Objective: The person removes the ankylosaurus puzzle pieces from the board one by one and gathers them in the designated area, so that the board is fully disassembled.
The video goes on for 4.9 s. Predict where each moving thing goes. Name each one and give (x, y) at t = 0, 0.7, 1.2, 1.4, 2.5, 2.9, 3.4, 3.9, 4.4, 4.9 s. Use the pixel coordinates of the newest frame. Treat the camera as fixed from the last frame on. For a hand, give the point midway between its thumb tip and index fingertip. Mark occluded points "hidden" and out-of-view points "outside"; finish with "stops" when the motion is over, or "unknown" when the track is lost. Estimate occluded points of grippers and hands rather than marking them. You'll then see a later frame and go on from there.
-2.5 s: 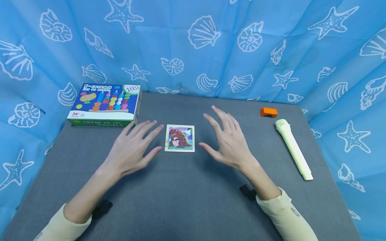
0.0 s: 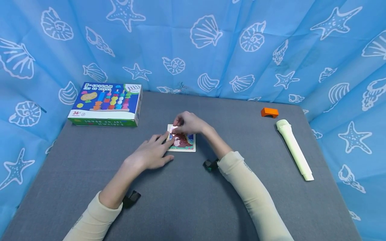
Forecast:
pink and red corner puzzle piece: (175, 129) (184, 126) (204, 124) (205, 125) hidden hidden hidden hidden hidden hidden
right hand: (178, 130) (188, 124) (208, 122) (210, 123) (198, 124) (186, 129) (182, 130) (181, 131) (182, 129) (187, 127)

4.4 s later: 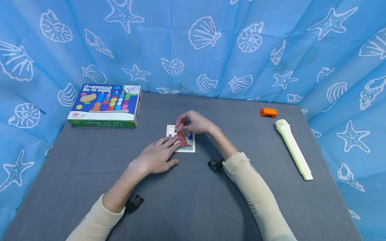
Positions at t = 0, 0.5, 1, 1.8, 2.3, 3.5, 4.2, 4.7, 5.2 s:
pink and brown edge puzzle piece: (180, 129) (182, 128) (199, 127) (214, 126) (216, 126) hidden hidden hidden hidden
right hand: (181, 130) (186, 128) (204, 125) (221, 124) (223, 124) (207, 127) (190, 132) stops

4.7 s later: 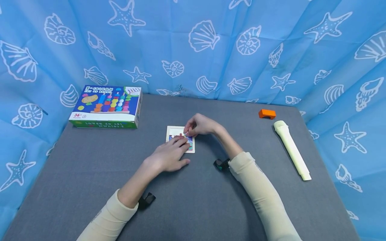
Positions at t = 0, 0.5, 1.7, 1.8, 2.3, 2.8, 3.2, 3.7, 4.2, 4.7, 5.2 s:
purple and green corner puzzle piece: (188, 134) (188, 134) (199, 133) (203, 132) (223, 129) (229, 129) stops
right hand: (190, 134) (190, 135) (204, 131) (208, 130) (227, 126) (232, 126) (233, 125) (230, 124) (211, 128) (186, 134) (176, 136)

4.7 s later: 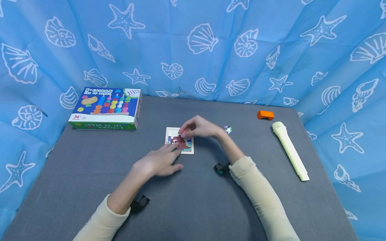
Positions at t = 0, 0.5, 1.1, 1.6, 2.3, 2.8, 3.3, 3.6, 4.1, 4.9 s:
blue and red edge puzzle piece: (172, 140) (172, 140) (172, 139) (176, 139) (199, 139) (203, 142) stops
right hand: (185, 135) (175, 137) (175, 138) (182, 135) (204, 135) (207, 140) (208, 140) (207, 138) (196, 137) (184, 137)

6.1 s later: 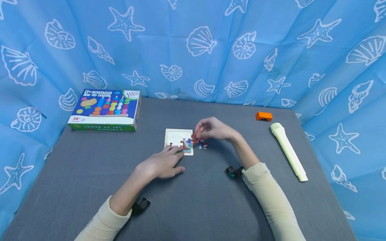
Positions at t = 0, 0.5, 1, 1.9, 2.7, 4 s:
reddish-brown cross-shaped puzzle piece: (195, 139) (209, 142) (217, 144) stops
right hand: (200, 135) (216, 137) (222, 140) (220, 139) (199, 139) (191, 139)

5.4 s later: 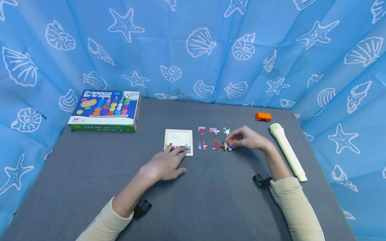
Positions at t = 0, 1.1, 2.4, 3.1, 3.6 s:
left hand: (191, 161) (190, 162) (193, 172) stops
right hand: (232, 144) (227, 141) (180, 144) (176, 145) (185, 142)

